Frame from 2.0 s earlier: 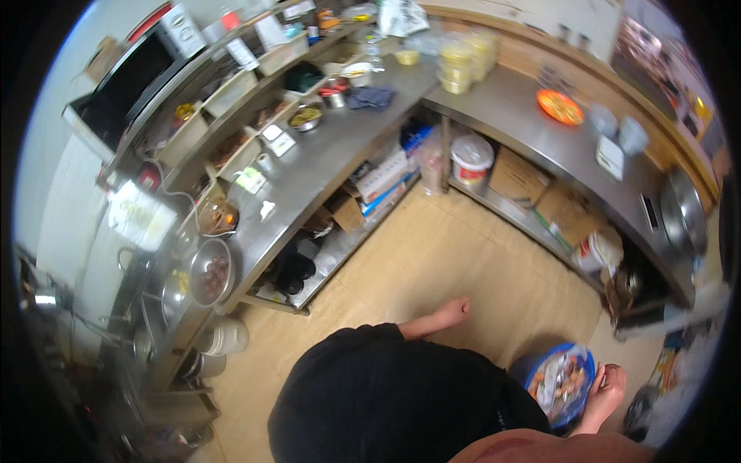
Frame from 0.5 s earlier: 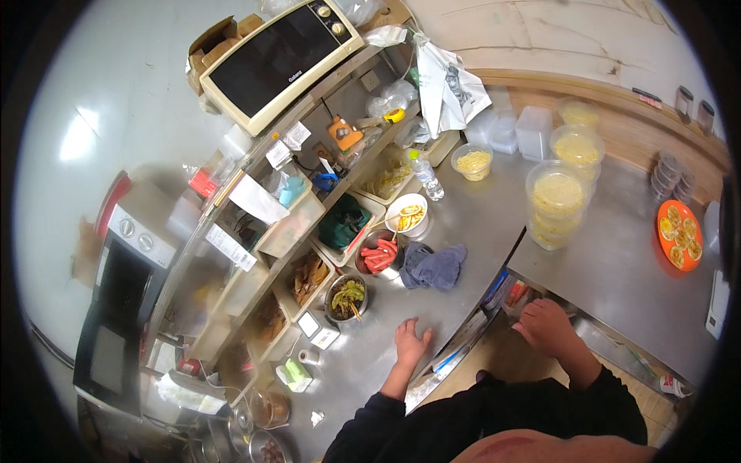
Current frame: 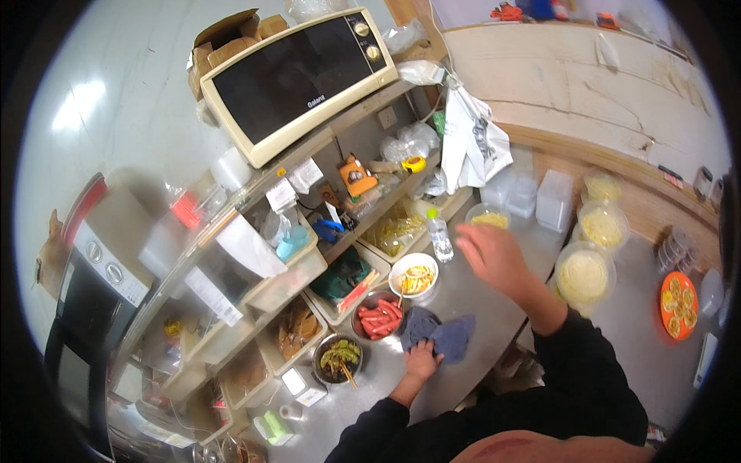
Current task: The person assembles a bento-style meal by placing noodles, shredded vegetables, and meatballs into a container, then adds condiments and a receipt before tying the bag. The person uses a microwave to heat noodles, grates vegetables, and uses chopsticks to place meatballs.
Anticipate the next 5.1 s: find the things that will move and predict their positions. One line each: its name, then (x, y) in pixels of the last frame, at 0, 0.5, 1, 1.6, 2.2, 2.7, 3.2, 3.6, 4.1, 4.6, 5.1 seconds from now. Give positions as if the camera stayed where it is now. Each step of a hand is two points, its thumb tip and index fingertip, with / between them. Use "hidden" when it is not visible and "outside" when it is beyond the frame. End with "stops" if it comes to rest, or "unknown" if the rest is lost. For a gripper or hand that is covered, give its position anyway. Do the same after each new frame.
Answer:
blue-grey cloth: (453, 338) (451, 343) (456, 344) (455, 346) (456, 346) (451, 346) (454, 349) (449, 354) stops
left hand: (441, 356)/(431, 341) (431, 362)/(429, 351) (434, 367)/(431, 353) (433, 367)/(430, 354) (428, 362)/(429, 353) (424, 359)/(428, 348) (440, 359)/(437, 349) (431, 376)/(417, 365) (420, 394)/(412, 389) stops
right hand: (464, 243)/(464, 231) (382, 62)/(390, 69) (373, 49)/(375, 58) (370, 50)/(377, 58) (380, 57)/(389, 66) (392, 51)/(399, 59) (413, 122)/(420, 131) (444, 266)/(449, 269) (416, 282)/(422, 275) (424, 273)/(424, 274) (423, 269)/(425, 270)

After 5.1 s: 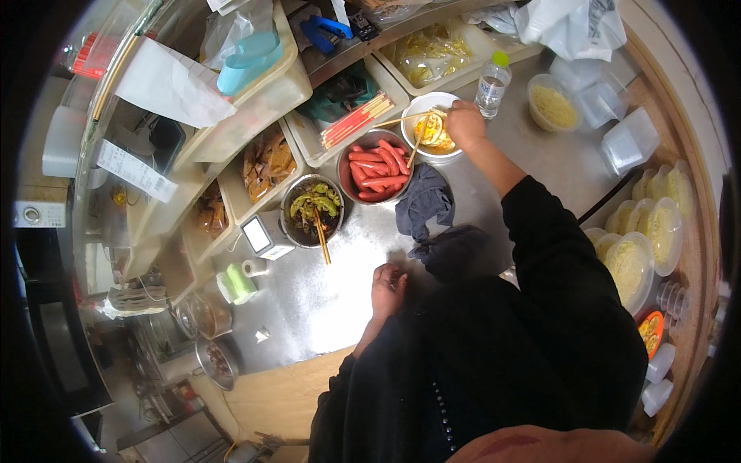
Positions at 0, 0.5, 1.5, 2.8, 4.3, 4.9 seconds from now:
piece of fried egg: (437, 127) (497, 305) hidden hidden hidden hidden
crumpled white tissue: (263, 335) (263, 335) (263, 335) (263, 335) (361, 233) (332, 344)
left hand: (404, 277)/(398, 269) (408, 277)/(402, 269) (410, 279)/(402, 270) (371, 348)/(361, 345) (346, 378)/(343, 377) (343, 344)/(327, 328)
right hand: (451, 116)/(453, 117) (489, 252)/(465, 242) (437, 145)/(437, 112) (293, 324)/(280, 315) (370, 238)/(372, 236) (331, 344)/(334, 349)

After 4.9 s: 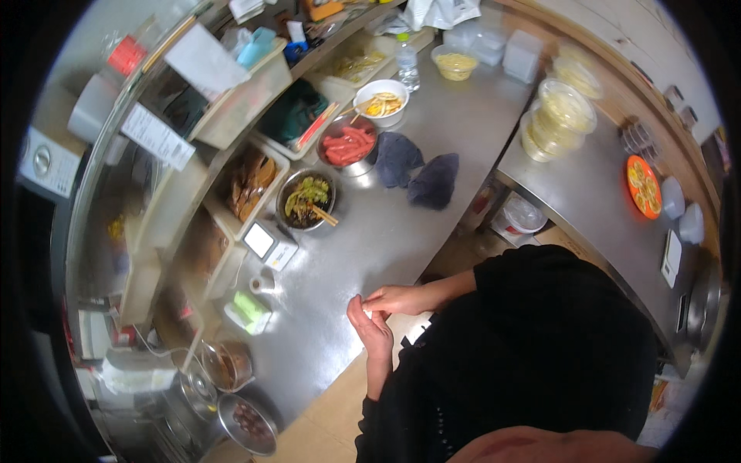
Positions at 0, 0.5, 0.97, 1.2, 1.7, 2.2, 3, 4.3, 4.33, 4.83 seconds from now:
crumpled white tissue: (367, 310) (384, 267) hidden hidden hidden (383, 216) hidden (390, 212) (389, 210) (387, 217)
left hand: (379, 306)/(356, 295) (393, 269)/(375, 258) (404, 203)/(396, 199) (409, 202)/(404, 203) (392, 220)/(387, 220) (388, 217)/(373, 210) (389, 214)/(386, 225) (396, 219)/(371, 212) stops
right hand: (366, 310)/(372, 319) (382, 269)/(387, 275) (404, 198)/(404, 203) (410, 194)/(412, 196) (390, 209)/(392, 207) (380, 213)/(385, 218) (387, 198)/(388, 196) (382, 10)/(380, 10) outside outside

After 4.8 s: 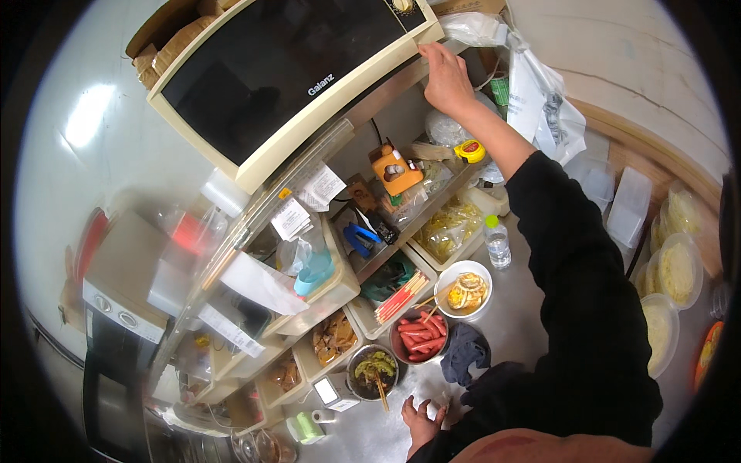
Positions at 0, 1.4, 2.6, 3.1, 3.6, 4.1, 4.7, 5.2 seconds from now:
cream-framed Galanz microwave door: (281, 79) (124, 259) (217, 229) hidden hidden hidden hidden hidden
round plastic container of noodles: hidden (312, 63) (408, 267) (356, 432) outside outside outside outside
clear round plastic lid: hidden (303, 54) (407, 250) (362, 421) (344, 454) (375, 455) (363, 455) (364, 424)
left hand: (445, 408)/(429, 400) (264, 336)/(252, 315) (356, 297)/(403, 258) (342, 425)/(356, 403) (336, 459)/(341, 443) (349, 462)/(360, 444) outside outside
right hand: (434, 75)/(423, 49) (269, 117)/(270, 95) (480, 278)/(460, 267) (407, 429)/(388, 429) (372, 459)/(355, 459) (377, 446)/(368, 428) (355, 444)/(350, 445) (381, 460)/(365, 453)

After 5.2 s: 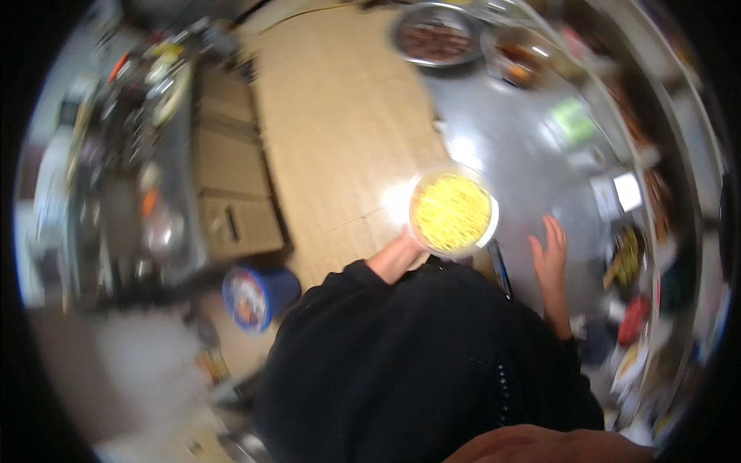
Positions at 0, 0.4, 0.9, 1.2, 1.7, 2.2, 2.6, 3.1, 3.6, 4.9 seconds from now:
round plastic container of noodles: (452, 213) (391, 219) (279, 192) (249, 180) (215, 164) (192, 167) (188, 186) (175, 187) stops
left hand: (423, 182)/(462, 183) (360, 207)/(384, 194) (267, 201)/(274, 188) (237, 193)/(245, 181) (202, 181)/(207, 172) (192, 189)/(197, 186) (165, 214)/(163, 222) (152, 209)/(150, 211) (156, 209)/(155, 212) (167, 255)/(169, 259)
right hand: (530, 239)/(545, 218) (416, 196)/(402, 199) (274, 166)/(273, 173) (240, 156)/(240, 163) (201, 143)/(204, 152) (181, 151)/(186, 160) (177, 170)/(185, 175) (155, 204)/(155, 210) (147, 214)/(153, 227) (178, 213)/(178, 222)

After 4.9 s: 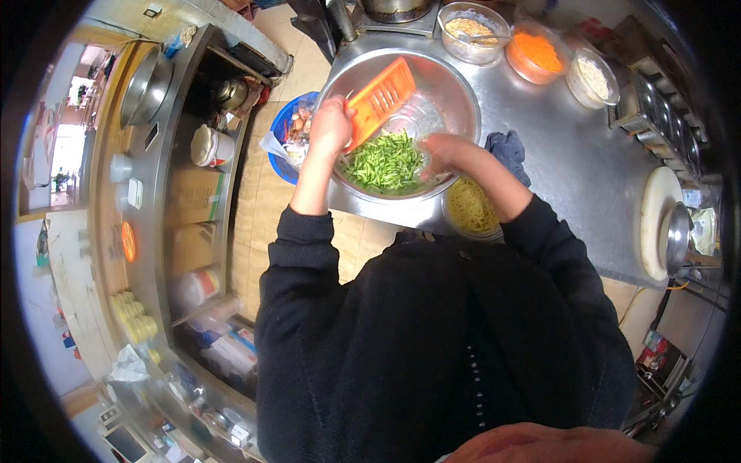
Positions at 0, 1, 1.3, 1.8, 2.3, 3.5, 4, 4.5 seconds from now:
orange plastic grater: (377, 102) (354, 111) (360, 117) (368, 119) (371, 129) (395, 132) stops
handful of shredded cucumber: hidden (409, 126) (447, 128) (473, 188) (548, 116) stops
pinch of shredded carrot: hidden hidden hidden hidden hidden hidden (523, 47) (538, 47)
left hand: (350, 110)/(344, 109) (330, 139)/(328, 138) (338, 135)/(336, 136) (345, 136)/(343, 138) (355, 146)/(347, 141) (496, 210)/(493, 211) (483, 211)/(478, 212) (490, 209)/(487, 211)
right hand: (421, 175)/(420, 148) (410, 146)/(403, 119) (448, 151)/(441, 119) (492, 192)/(475, 177) (523, 175)/(523, 165) (554, 63)/(555, 48) (526, 52)/(521, 51) (538, 46)/(536, 43)

